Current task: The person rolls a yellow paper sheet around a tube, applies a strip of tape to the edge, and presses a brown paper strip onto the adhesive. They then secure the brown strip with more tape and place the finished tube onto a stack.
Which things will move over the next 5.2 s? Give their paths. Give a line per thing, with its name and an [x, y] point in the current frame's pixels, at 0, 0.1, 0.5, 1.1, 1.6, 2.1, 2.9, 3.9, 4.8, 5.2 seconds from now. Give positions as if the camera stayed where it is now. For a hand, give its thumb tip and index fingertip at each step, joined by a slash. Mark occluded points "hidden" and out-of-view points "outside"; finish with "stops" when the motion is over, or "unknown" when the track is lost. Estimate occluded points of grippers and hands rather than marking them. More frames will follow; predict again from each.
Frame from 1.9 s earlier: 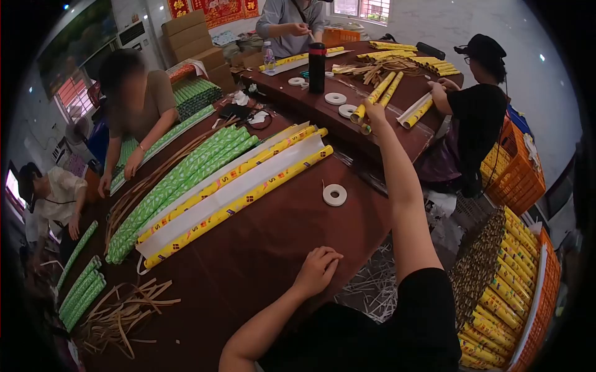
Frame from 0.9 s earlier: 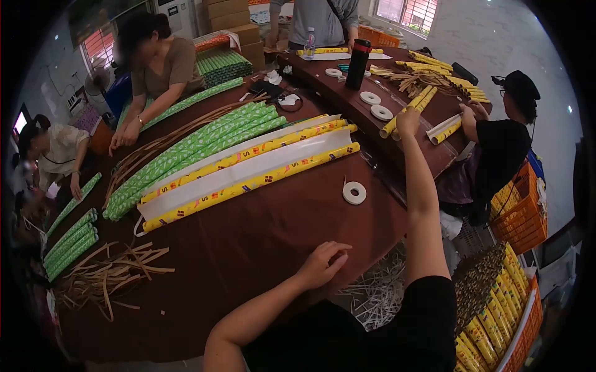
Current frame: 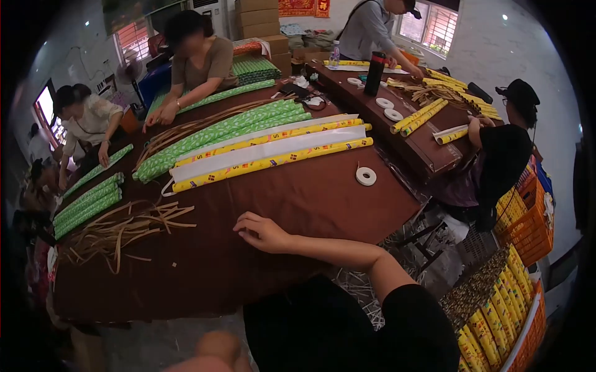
yellow patterned paper sheet on tube: [273, 162] [273, 162] [273, 162] [268, 161] [290, 224] [296, 266] [308, 261] [316, 252] [276, 259] [278, 259]
white tape roll: [366, 176] [366, 176] [366, 176] [366, 176] [366, 176] [366, 176] [366, 176] [366, 176] [364, 166] [204, 260]
right hand: [242, 237]/[237, 232] [243, 235]/[238, 231] [249, 232]/[244, 226] [286, 164]/[282, 154] [315, 218]/[306, 209] [322, 259]/[311, 246] [325, 258]/[315, 249] [330, 250]/[321, 238] [355, 165]/[361, 164] [202, 244]/[196, 258]

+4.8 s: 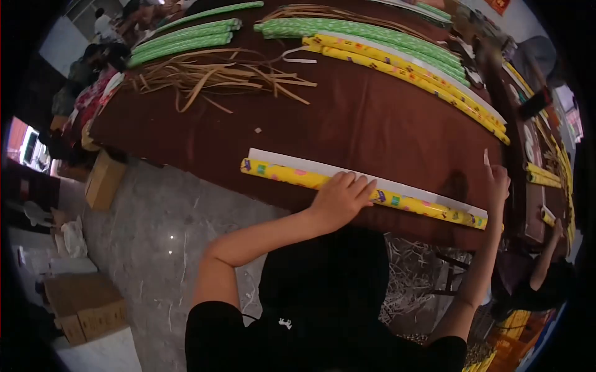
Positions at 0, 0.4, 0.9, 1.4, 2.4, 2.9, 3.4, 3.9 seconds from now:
white tape roll: [491, 173] [308, 146] [315, 158] [304, 165] [318, 158] [318, 153] [321, 156] [321, 158]
left hand: [367, 204]/[376, 183] [366, 204]/[371, 188] [280, 158]/[269, 143] [259, 174]/[258, 164] [254, 158]/[242, 133] [252, 153]/[243, 129] stops
right hand: [486, 166]/[489, 169] [319, 127]/[299, 138] [309, 161]/[301, 165] [300, 184]/[299, 177] [308, 166]/[325, 165] [306, 164]/[319, 159] stops

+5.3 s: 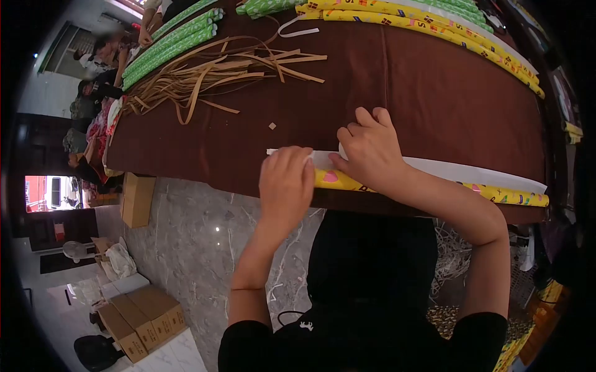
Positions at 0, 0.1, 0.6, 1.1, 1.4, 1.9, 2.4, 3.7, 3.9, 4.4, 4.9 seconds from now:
yellow patterned paper sheet on tube: [403, 182] [404, 184] [397, 182] [414, 185] [421, 188] [419, 185] [438, 185] [455, 190] [431, 187] [415, 186] [414, 184]
white tape roll: [349, 150] [349, 149] [404, 142] [465, 166] [461, 165] [456, 166] [486, 172] [525, 185] hidden hidden hidden
left hand: [308, 165]/[310, 152] [322, 173]/[320, 158] [326, 176]/[320, 156] [324, 177]/[321, 156] [323, 179]/[320, 156] [385, 186]/[380, 164] [439, 186]/[435, 166] [436, 189]/[432, 167] [440, 194]/[432, 173] [440, 205]/[436, 181] [433, 202]/[432, 182]
right hand: [336, 156]/[350, 146] [336, 157]/[350, 145] [389, 151]/[407, 145] [448, 167]/[470, 170] [447, 166]/[466, 167] [445, 162]/[460, 164] [476, 172]/[492, 176] [510, 179]/[525, 182] [509, 181]/[524, 176] [511, 187]/[533, 174] [510, 192]/[532, 180]

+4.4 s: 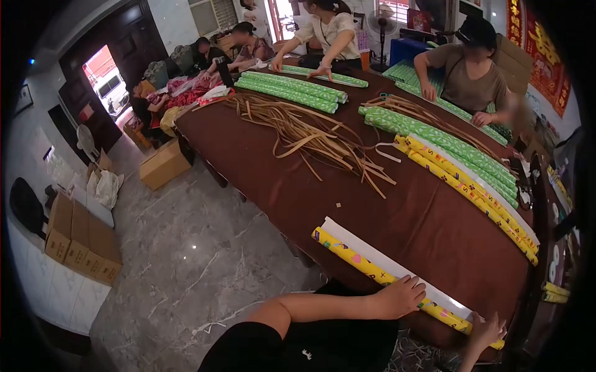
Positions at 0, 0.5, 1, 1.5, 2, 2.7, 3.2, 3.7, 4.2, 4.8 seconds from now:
yellow patterned paper sheet on tube: [405, 291] [405, 289] [383, 275] [368, 267] [392, 279] [398, 284] [405, 286] [406, 288] [410, 288] [411, 291]
white tape roll: hidden hidden hidden hidden [448, 290] [459, 293] [495, 319] hidden hidden hidden
left hand: [416, 310]/[421, 293] [412, 307]/[418, 292] [381, 285]/[385, 271] [358, 272]/[365, 255] [400, 296]/[409, 282] [425, 294]/[429, 282] [424, 295]/[428, 282] [424, 295]/[429, 282] [434, 299]/[433, 288] [473, 301]/[477, 294]
right hand: [474, 319]/[496, 313] [471, 319]/[493, 314] [456, 297]/[468, 301] [440, 286]/[453, 287] [440, 284]/[452, 288] [447, 288]/[460, 294] [478, 311]/[489, 316] [479, 306]/[490, 310] [477, 305]/[488, 308] [484, 307]/[490, 308]

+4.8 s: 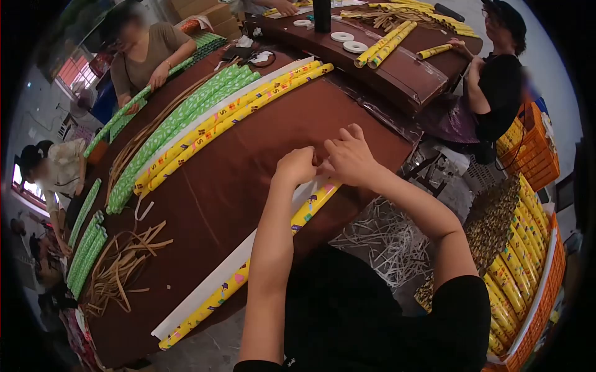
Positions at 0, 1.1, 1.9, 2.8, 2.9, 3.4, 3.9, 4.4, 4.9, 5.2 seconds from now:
yellow patterned paper sheet on tube: [265, 251] [267, 247] [279, 237] [270, 247] [270, 247] [272, 247] [271, 246] [271, 247] [256, 264] [251, 268]
white tape roll: hidden [349, 149] [345, 145] [341, 137] [341, 139] [339, 141] [341, 136] [341, 136] [333, 135] [330, 140]
left hand: [315, 172]/[311, 163] [325, 164]/[321, 163] [325, 162]/[324, 160] [326, 164]/[325, 159] [326, 164]/[326, 159] [329, 159]/[325, 158] [327, 161]/[325, 161] [326, 160]/[325, 161] [332, 159]/[329, 159] [332, 159]/[331, 159]
right hand: [327, 162]/[334, 153] [344, 156]/[349, 147] [340, 156]/[347, 145] [346, 151]/[332, 143] [343, 153]/[331, 144] [338, 158]/[338, 154] [340, 163]/[342, 158] [340, 156]/[343, 152] [339, 147]/[326, 144] [332, 143]/[320, 139]

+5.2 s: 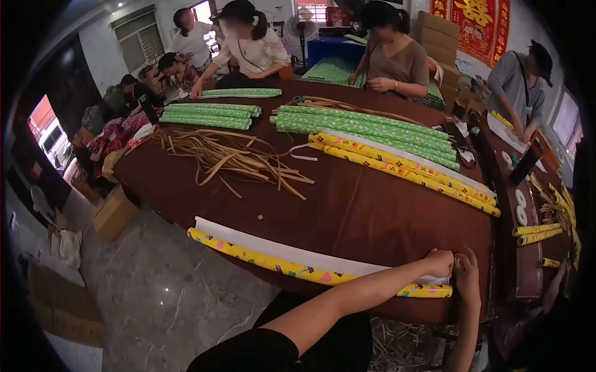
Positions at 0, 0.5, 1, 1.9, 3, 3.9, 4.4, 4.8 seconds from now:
yellow patterned paper sheet on tube: [321, 275] [321, 274] [320, 273] [327, 278] [346, 278] [347, 282] [362, 287] [361, 288]
left hand: [447, 276]/[447, 276] [447, 276]/[446, 275] [456, 267]/[453, 263] [315, 286]/[320, 271] [334, 296]/[341, 268] [311, 283]/[311, 266] [309, 283]/[310, 268] [256, 260]/[249, 250]
right hand: [458, 267]/[457, 257] [458, 262]/[470, 237] [461, 263]/[463, 262] [416, 308]/[425, 297] [377, 292]/[389, 283] [307, 255]/[310, 245] [253, 246]/[257, 244] [253, 247]/[254, 241]

